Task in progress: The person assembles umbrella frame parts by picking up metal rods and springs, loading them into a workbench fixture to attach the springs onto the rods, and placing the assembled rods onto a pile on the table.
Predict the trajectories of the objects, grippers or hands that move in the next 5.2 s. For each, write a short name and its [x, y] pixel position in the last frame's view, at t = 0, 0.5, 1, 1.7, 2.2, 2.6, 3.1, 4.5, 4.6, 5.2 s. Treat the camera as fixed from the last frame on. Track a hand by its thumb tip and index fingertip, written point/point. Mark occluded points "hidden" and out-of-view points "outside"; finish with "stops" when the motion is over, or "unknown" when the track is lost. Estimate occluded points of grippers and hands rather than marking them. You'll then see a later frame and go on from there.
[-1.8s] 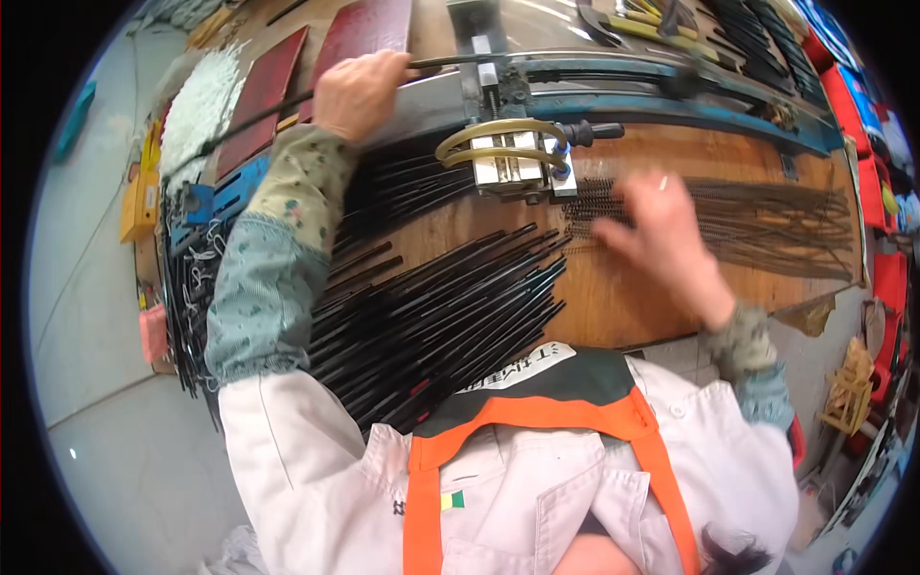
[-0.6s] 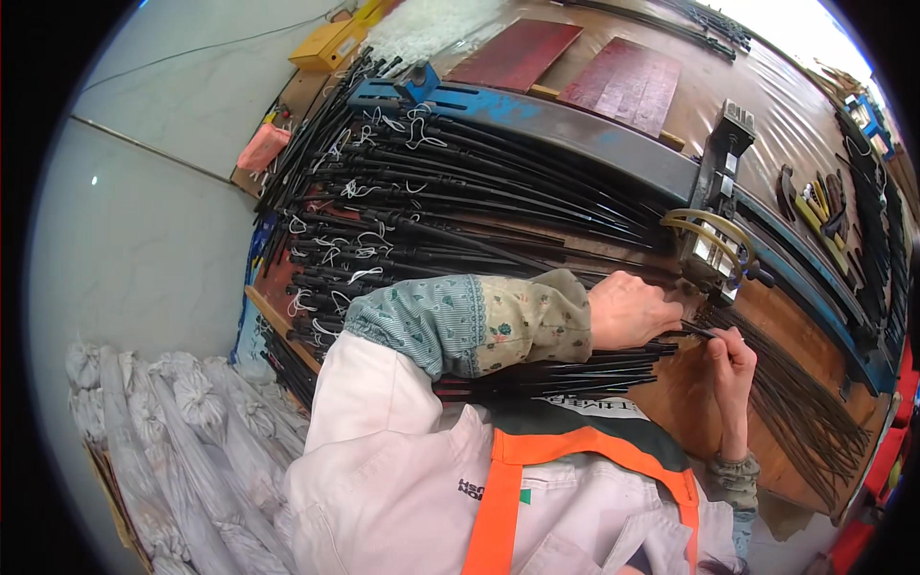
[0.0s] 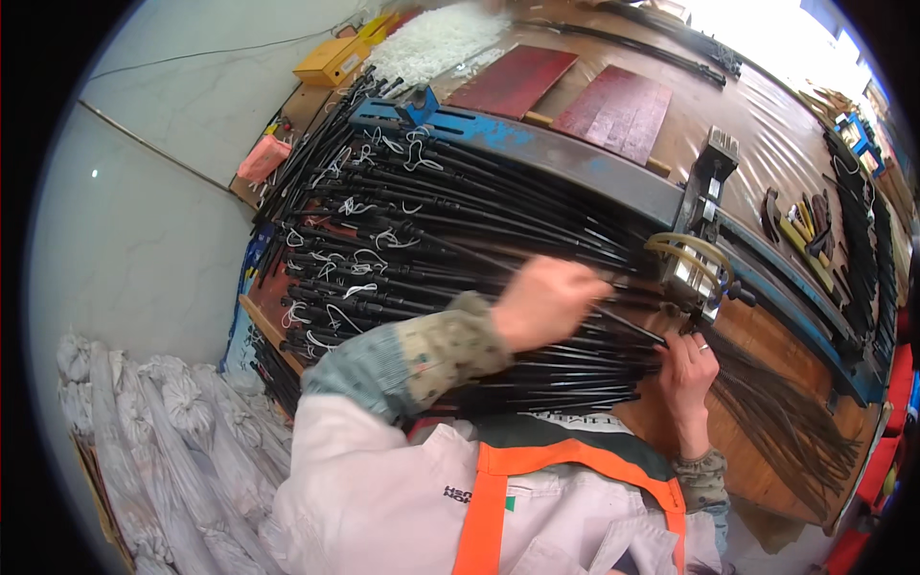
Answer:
black umbrella rod: [506, 267] [491, 263] [491, 264] [491, 243] [559, 266] [634, 202] [696, 213] [577, 80] [583, 81] [522, 112]
long coil spring: [762, 398] [765, 406] [764, 420] [756, 423] [763, 421] [795, 368] [822, 341] [799, 173] [789, 156] [717, 70]
left hand: [588, 301]/[599, 293] [384, 230]/[373, 229] [362, 214]/[369, 214] [348, 189]/[353, 176] [601, 301]/[634, 298] [665, 236]/[697, 225] [699, 240]/[745, 240] [584, 91]/[586, 74] [570, 95]/[580, 77] [519, 121]/[525, 102]
right hand: [664, 343]/[669, 338] [640, 341]/[645, 336] [628, 343]/[636, 342] [620, 338]/[635, 330] [637, 344]/[656, 335] [758, 339]/[775, 328] [792, 329]/[820, 316] [758, 271]/[757, 265] [755, 231]/[756, 226] [676, 188]/[679, 184]

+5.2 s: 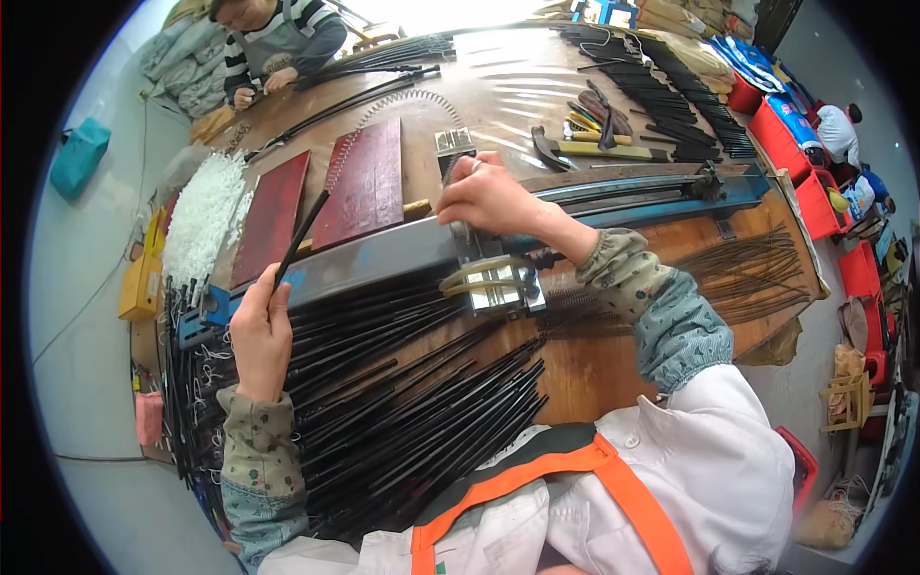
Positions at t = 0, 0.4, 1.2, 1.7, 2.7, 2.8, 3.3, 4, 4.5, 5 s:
black umbrella rod: [279, 273] [292, 271] [376, 247] [380, 234] hidden hidden hidden hidden hidden hidden
black umbrella rod: hidden hidden hidden hidden hidden hidden [399, 402] [518, 220] [506, 222] [412, 248]
long coil spring: [398, 95] [517, 173] [583, 193] [617, 183] hidden hidden hidden hidden hidden hidden
long coil spring: hidden hidden hidden hidden [657, 289] [656, 288] [669, 287] [722, 264] [723, 261] [660, 239]
left hand: [281, 284]/[276, 262] [326, 258]/[329, 235] [428, 232]/[427, 223] [416, 221]/[411, 220] [455, 347]/[446, 346] [456, 346]/[452, 335] [497, 357]/[501, 334] [569, 241]/[599, 223] [561, 241]/[589, 220] [482, 246]/[513, 220]
right hand: [442, 218]/[443, 212] [621, 181]/[615, 178] [649, 197]/[641, 185] [550, 264]/[552, 245] [564, 323]/[557, 317] [556, 323]/[554, 316] [552, 321]/[545, 319] [668, 252]/[677, 220] [652, 233]/[665, 204] [608, 231]/[605, 206]

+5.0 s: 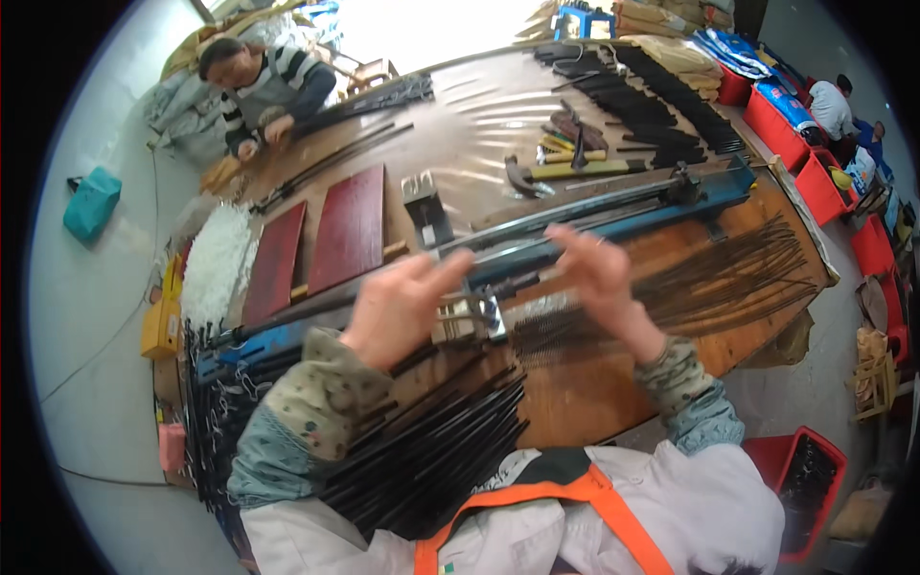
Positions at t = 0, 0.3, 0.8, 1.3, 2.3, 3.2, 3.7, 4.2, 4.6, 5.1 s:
black umbrella rod: [374, 293] [274, 261] [266, 316] [315, 295] [346, 285] [319, 260] [314, 210] hidden hidden hidden
black umbrella rod: hidden hidden hidden hidden hidden hidden [405, 443] [406, 379] [418, 271] [397, 280]
long coil spring: [611, 259] [426, 147] [343, 175] [528, 212] [579, 207] hidden hidden hidden hidden hidden
long coil spring: hidden hidden hidden hidden hidden [632, 308] [629, 325] [657, 296] [670, 245] [639, 243]
left hand: [437, 285]/[461, 259] [285, 257]/[279, 243] [269, 313]/[263, 295] [379, 273]/[384, 252] [422, 261]/[413, 263] [373, 306]/[375, 304] [485, 392]/[489, 382] [473, 357]/[480, 341] [479, 257]/[513, 230] [429, 279]/[461, 251]
right hand: [565, 256]/[555, 232] [513, 225]/[508, 218] [401, 256]/[407, 254] [622, 188]/[622, 185] [574, 274]/[570, 258] [561, 359]/[544, 348] [533, 348]/[533, 348] [555, 325]/[554, 287] [613, 250]/[620, 212] [583, 265]/[578, 237]

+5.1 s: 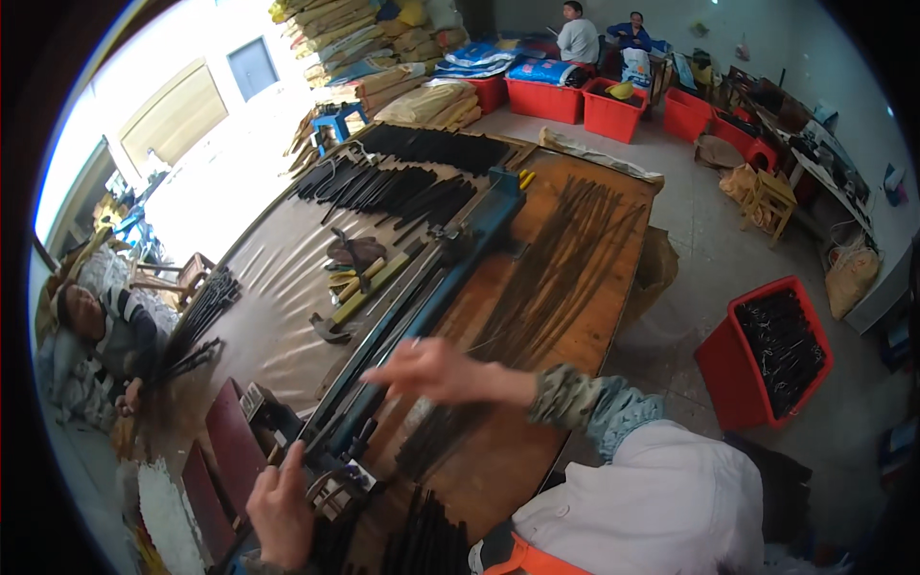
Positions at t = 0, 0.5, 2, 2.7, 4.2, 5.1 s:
black umbrella rod: [273, 496] [202, 507] [256, 516] [265, 502] hidden hidden
black umbrella rod: hidden hidden hidden hidden outside [321, 461]
long coil spring: [410, 352] [245, 360] [348, 363] [366, 345] hidden hidden
long coil spring: hidden hidden hidden hidden [466, 393] [516, 319]
left hand: [294, 481]/[297, 448] [206, 503]/[191, 486] [299, 460]/[292, 462] [293, 458]/[289, 465] [418, 523]/[410, 522] [368, 436]/[378, 401]
right hand: [392, 393]/[368, 378] [361, 381]/[354, 376] [415, 282]/[416, 277] [398, 418]/[373, 406] [424, 462]/[425, 463] [456, 338]/[446, 300]

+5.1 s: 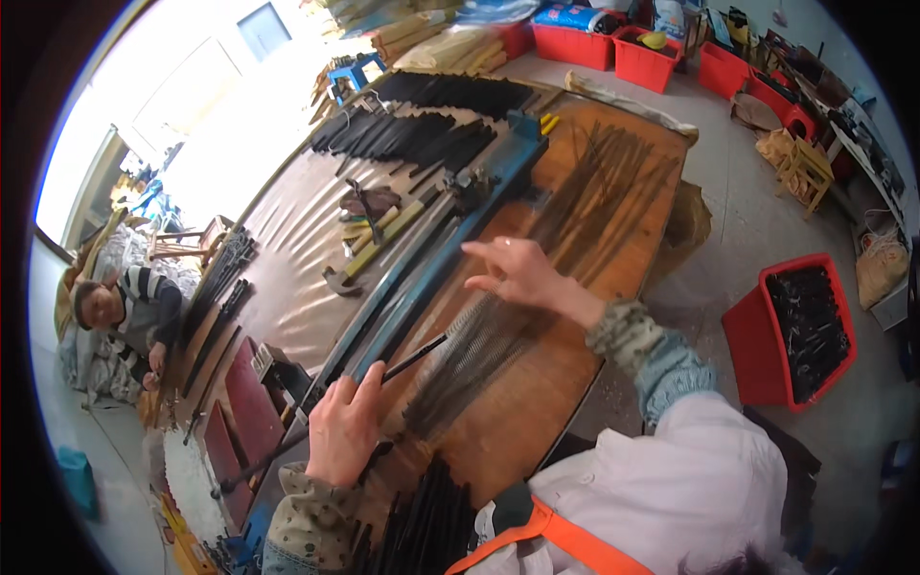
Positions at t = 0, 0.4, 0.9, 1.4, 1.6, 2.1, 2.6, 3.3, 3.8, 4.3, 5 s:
black umbrella rod: [319, 424] [342, 443] [313, 453] [228, 445] [243, 474] [264, 498] [294, 437] [298, 453] [298, 453] [249, 442] [210, 404]
long coil spring: [525, 273] [473, 283] [416, 330] [193, 297] [195, 356] [202, 404] [355, 309] [369, 313] [369, 299] hidden hidden
black fixture lever: [379, 451] [379, 451] [379, 451] [379, 451] [379, 451] [379, 451] [379, 451] [379, 451] [358, 399] [369, 387] [369, 387]
left hand: [367, 397]/[377, 361] [346, 417]/[346, 375] [302, 459]/[297, 417] [204, 487]/[193, 476] [218, 510]/[207, 501] [234, 528]/[224, 520] [294, 417]/[288, 407] [294, 425]/[293, 430] [295, 424]/[293, 428] [257, 448]/[256, 443] [390, 523]/[394, 525]
right hand: [461, 292]/[449, 252] [426, 302]/[416, 271] [392, 345]/[366, 338] [324, 354]/[322, 352] [283, 407]/[282, 402] [294, 403]/[293, 410] [440, 211]/[431, 212] [420, 256]/[402, 250] [396, 380]/[376, 368] [433, 416]/[417, 408] [432, 425]/[435, 420]

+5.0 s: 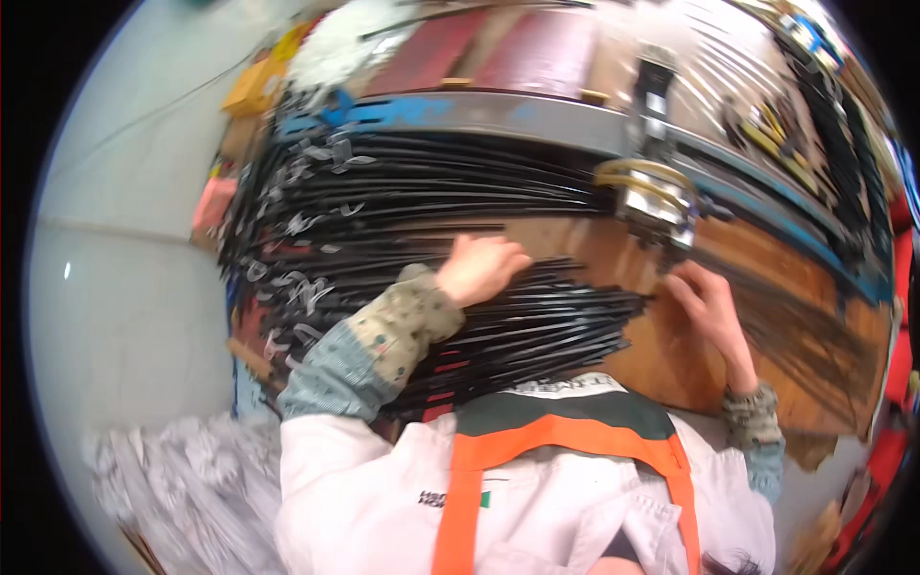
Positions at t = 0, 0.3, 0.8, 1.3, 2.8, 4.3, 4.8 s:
black umbrella rod: hidden hidden [475, 289] [663, 174] [528, 14] [517, 86] [511, 94]
long coil spring: [776, 323] [772, 339] [791, 359] [809, 294] [777, 94] [770, 175] [762, 176]
left hand: [522, 264]/[513, 266] [532, 259]/[523, 255] [629, 300]/[612, 290] [696, 210]/[750, 211] [543, 20]/[535, 14] [628, 117]/[624, 107] [622, 121]/[617, 112]
right hand: [673, 281]/[675, 281] [674, 281]/[675, 290] [674, 303]/[670, 300] [785, 287]/[812, 267] [778, 226]/[780, 211] [828, 222]/[829, 219] [822, 228]/[826, 218]

